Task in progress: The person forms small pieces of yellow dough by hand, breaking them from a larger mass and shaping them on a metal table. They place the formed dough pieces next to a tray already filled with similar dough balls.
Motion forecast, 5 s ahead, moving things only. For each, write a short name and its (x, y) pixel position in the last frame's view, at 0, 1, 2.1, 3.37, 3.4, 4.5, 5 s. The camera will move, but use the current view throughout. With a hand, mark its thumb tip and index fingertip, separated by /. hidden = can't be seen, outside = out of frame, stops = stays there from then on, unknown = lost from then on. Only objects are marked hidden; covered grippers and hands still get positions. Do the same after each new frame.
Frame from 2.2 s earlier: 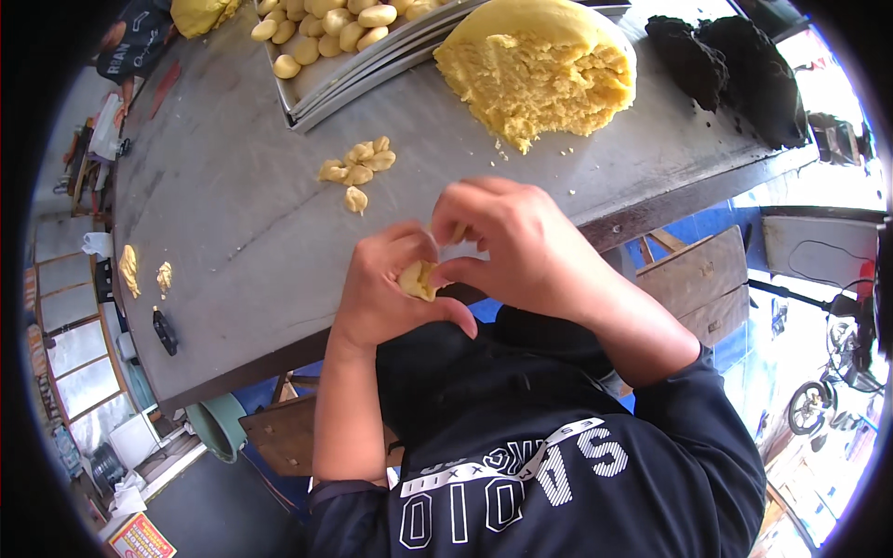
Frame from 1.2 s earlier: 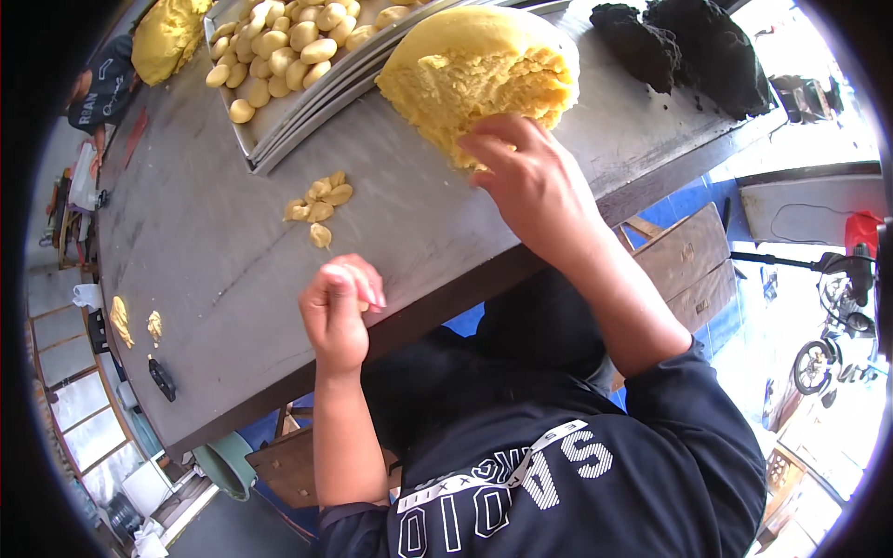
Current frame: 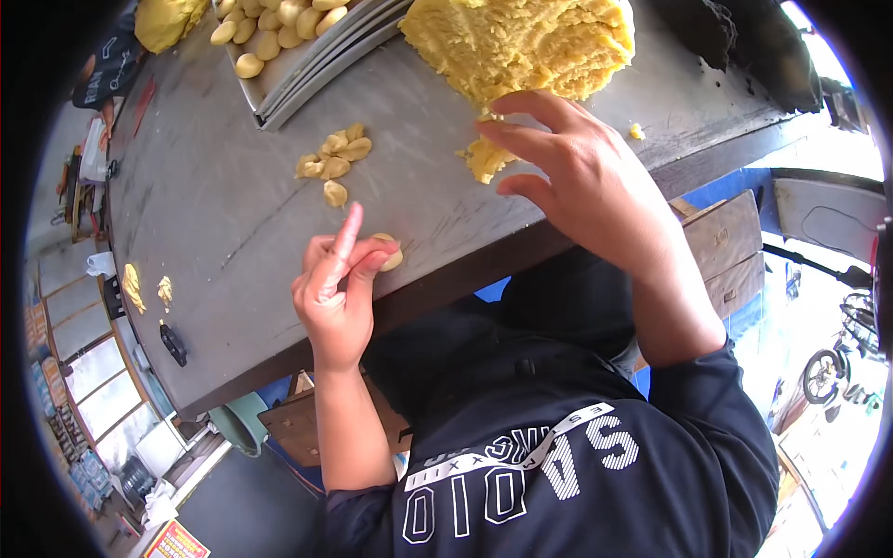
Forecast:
small pale dough piece: (386, 252) (382, 254) (334, 253) (358, 250) stops
small lump of crumbly yellow dough: (486, 158) hidden (507, 121) (513, 145) (512, 146) (521, 150) (479, 173)
left hand: (390, 252)/(367, 204) (368, 220)/(361, 219) (358, 268)/(314, 216) (368, 258)/(349, 240) (370, 255)/(350, 239) (318, 200)/(325, 201) (352, 254)/(344, 256)
right hand: (503, 175)/(498, 153) (490, 137)/(481, 126) (531, 167)/(506, 146) (508, 172)/(508, 143) (512, 166)/(511, 135) (504, 172)/(507, 141) (510, 188)/(488, 161)

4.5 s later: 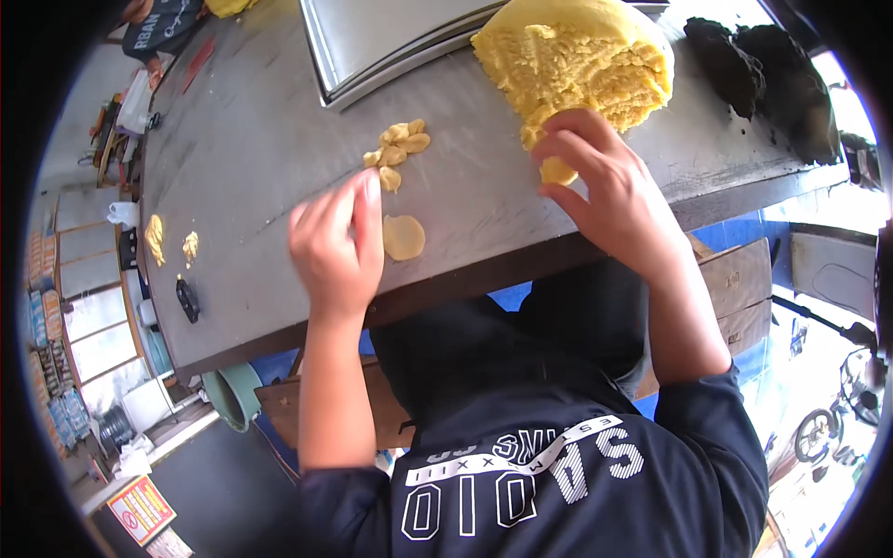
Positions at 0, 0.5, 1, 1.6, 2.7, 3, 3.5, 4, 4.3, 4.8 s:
small pale dough piece: (402, 237) (403, 238) (417, 197) (436, 240) (426, 227) (431, 215) (439, 229) (430, 228) (435, 229) (425, 229)
small lump of crumbly yellow dough: (558, 169) (519, 184) (532, 190) (444, 235) hidden hidden hidden hidden hidden hidden
left hand: (369, 185)/(374, 187) (389, 241)/(381, 243) (388, 194)/(382, 173) (439, 221)/(430, 189) (455, 232)/(457, 222) (441, 204)/(459, 204) (429, 204)/(456, 212) (433, 201)/(448, 211) (431, 200)/(449, 210) (424, 203)/(445, 208)
right hand: (540, 187)/(546, 160) (545, 201)/(529, 174) (557, 207)/(541, 184) (467, 249)/(454, 220) (555, 171)/(548, 161) (548, 164)/(549, 153) (561, 166)/(539, 143) (545, 161)/(544, 151) (545, 166)/(542, 151) (534, 179)/(526, 159)

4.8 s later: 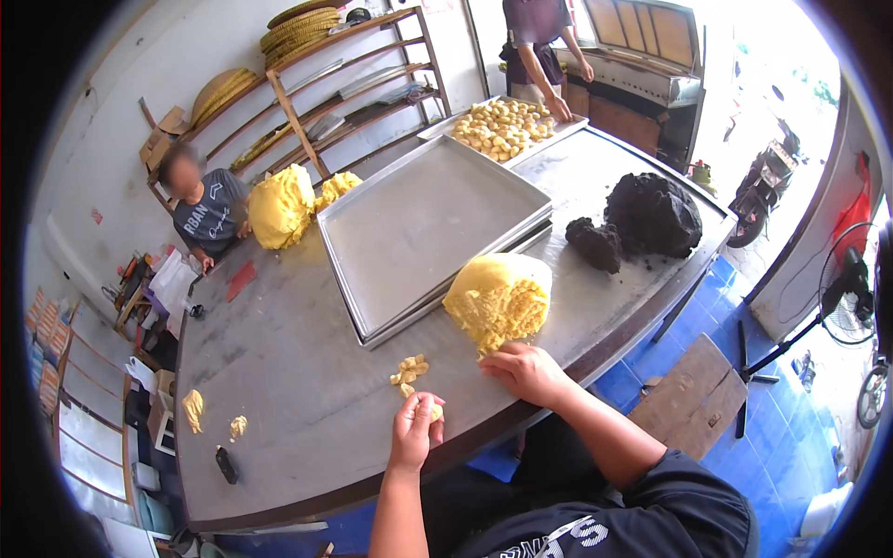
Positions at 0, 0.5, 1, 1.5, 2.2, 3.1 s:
small pale dough piece: (433, 412) (429, 411) (440, 407) (430, 411) (447, 403) (453, 426)
left hand: (430, 400)/(443, 403) (440, 402)/(447, 407) (434, 393)/(449, 395) (419, 392)/(438, 396) (456, 400)/(457, 400) (488, 442)/(458, 428)
right hand: (492, 376)/(485, 366) (492, 374)/(485, 366) (497, 370)/(488, 363) (492, 374)/(486, 368) (493, 374)/(485, 366) (452, 423)/(443, 396)

